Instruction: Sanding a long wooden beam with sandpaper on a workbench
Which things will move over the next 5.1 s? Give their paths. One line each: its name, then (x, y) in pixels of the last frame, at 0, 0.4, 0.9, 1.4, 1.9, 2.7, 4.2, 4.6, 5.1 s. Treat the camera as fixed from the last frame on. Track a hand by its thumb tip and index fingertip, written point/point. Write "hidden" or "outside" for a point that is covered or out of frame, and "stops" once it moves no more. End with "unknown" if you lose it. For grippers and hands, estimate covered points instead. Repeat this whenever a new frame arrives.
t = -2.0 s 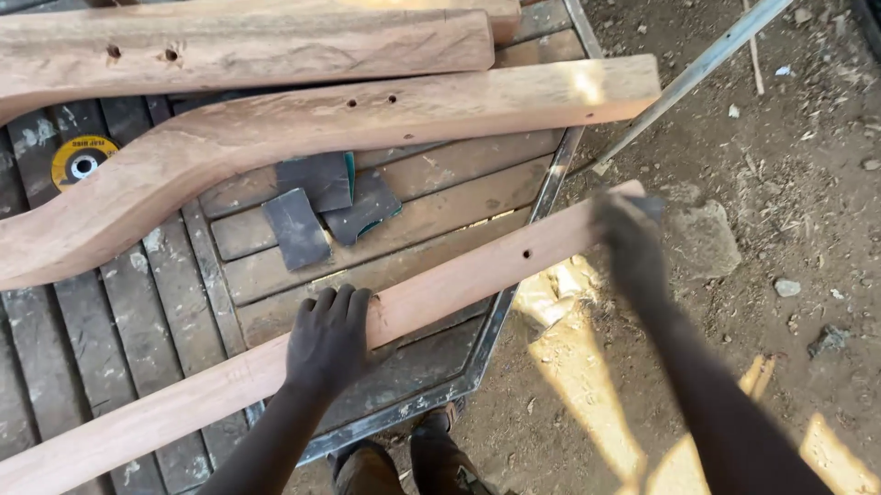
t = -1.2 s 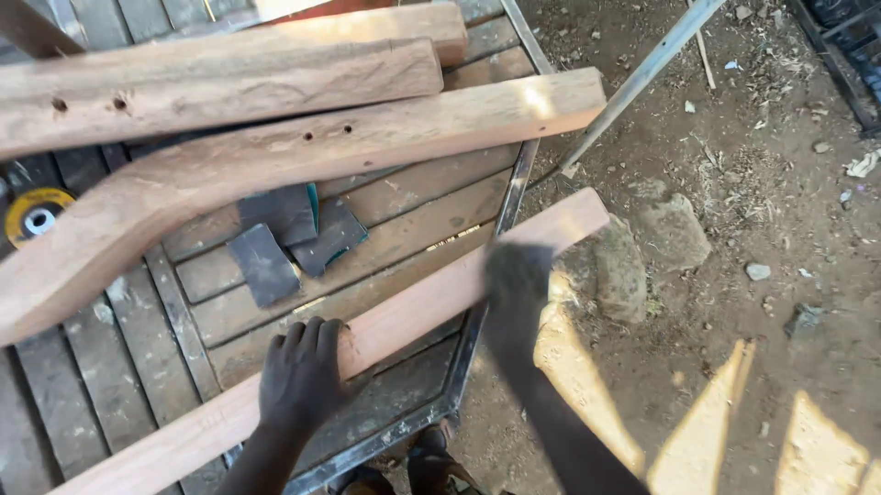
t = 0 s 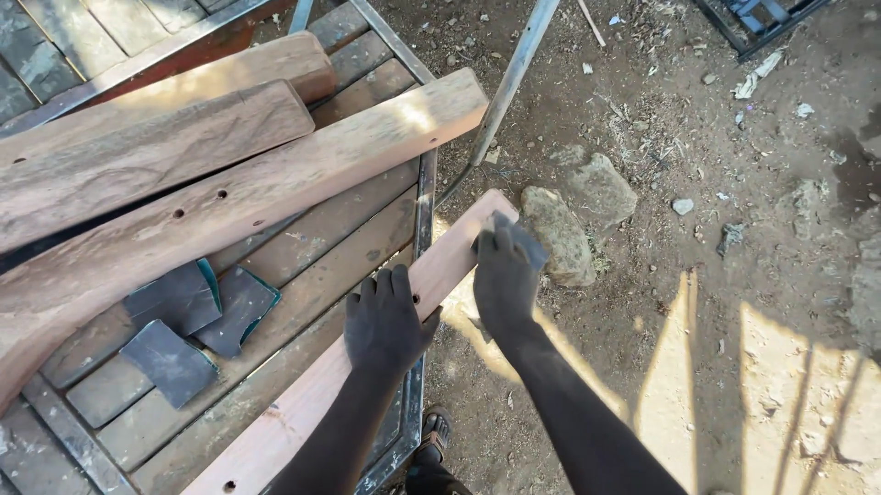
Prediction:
long straight wooden beam: (351, 352) (348, 355) (337, 367) (337, 364) (338, 367) (328, 372) (345, 352) (335, 362) (345, 353)
dark gray sandpaper piece: (520, 242) (511, 253) (529, 217) (525, 243) (519, 246) (529, 230) (527, 236) (529, 226) (502, 255)
right hand: (484, 261)/(484, 236) (475, 274)/(475, 241) (503, 241)/(498, 212) (493, 264)/(484, 234) (490, 255)/(485, 235) (503, 250)/(491, 225) (507, 257)/(497, 231) (506, 243)/(495, 216) (469, 272)/(460, 261)

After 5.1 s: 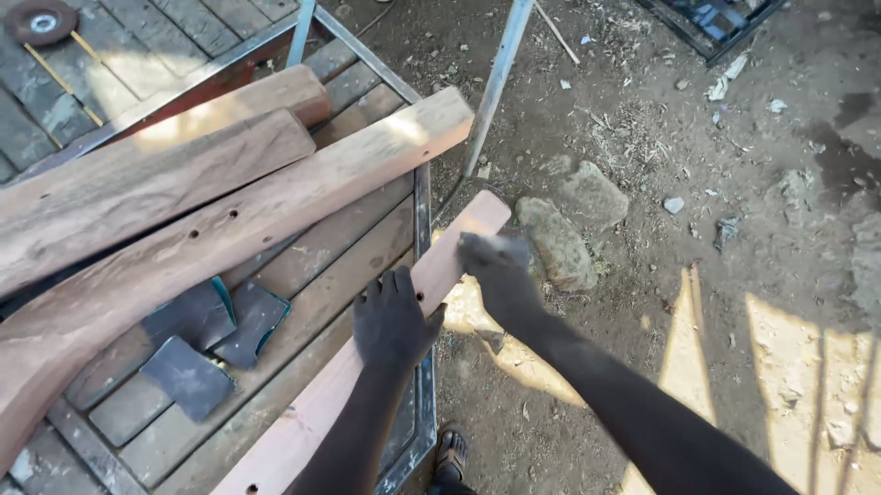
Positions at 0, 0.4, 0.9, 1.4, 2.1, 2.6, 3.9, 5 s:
long straight wooden beam: (355, 355) (343, 378) (308, 417) (290, 440) outside outside outside outside
dark gray sandpaper piece: (500, 250) (500, 244) (492, 249) (386, 336) (446, 272) (336, 367) (305, 439) (280, 461)
left hand: (443, 311)/(404, 275) (445, 310)/(406, 278) (314, 465)/(271, 419) (297, 485)/(242, 456) (302, 488)/(249, 449) outside/(224, 472) outside outside
right hand: (469, 269)/(460, 261) (485, 266)/(483, 253) (505, 270)/(459, 255) (348, 352)/(365, 362) (443, 316)/(414, 301) (348, 403)/(315, 392) (313, 468)/(280, 444) outside

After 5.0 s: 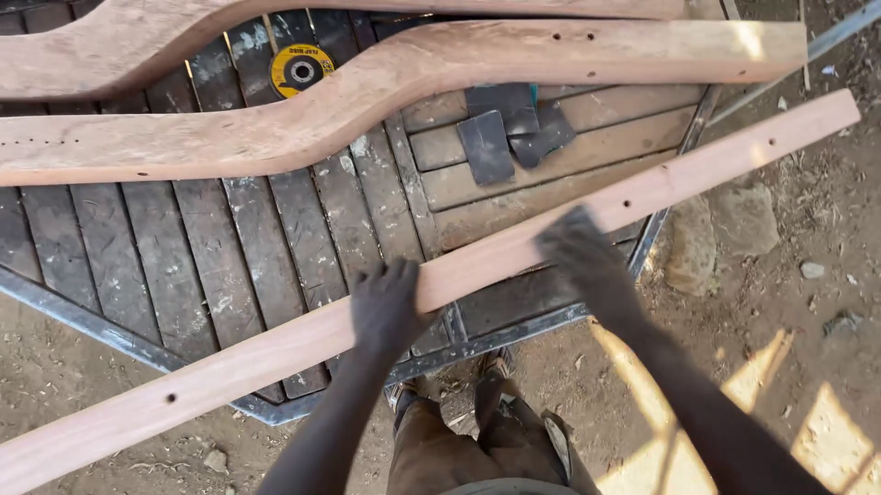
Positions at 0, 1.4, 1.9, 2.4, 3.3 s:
long straight wooden beam: (434, 283) (445, 270) (391, 296) (321, 329) (291, 342)
dark gray sandpaper piece: (569, 234) (357, 313) (347, 324) (368, 310) (263, 352)
left hand: (432, 314)/(417, 272) (314, 353)/(296, 301) (131, 423)/(84, 380) (36, 475)/outside outside
right hand: (551, 278)/(534, 245) (366, 353)/(325, 341) (341, 346)/(319, 316) (376, 346)/(351, 316) (301, 373)/(239, 379)

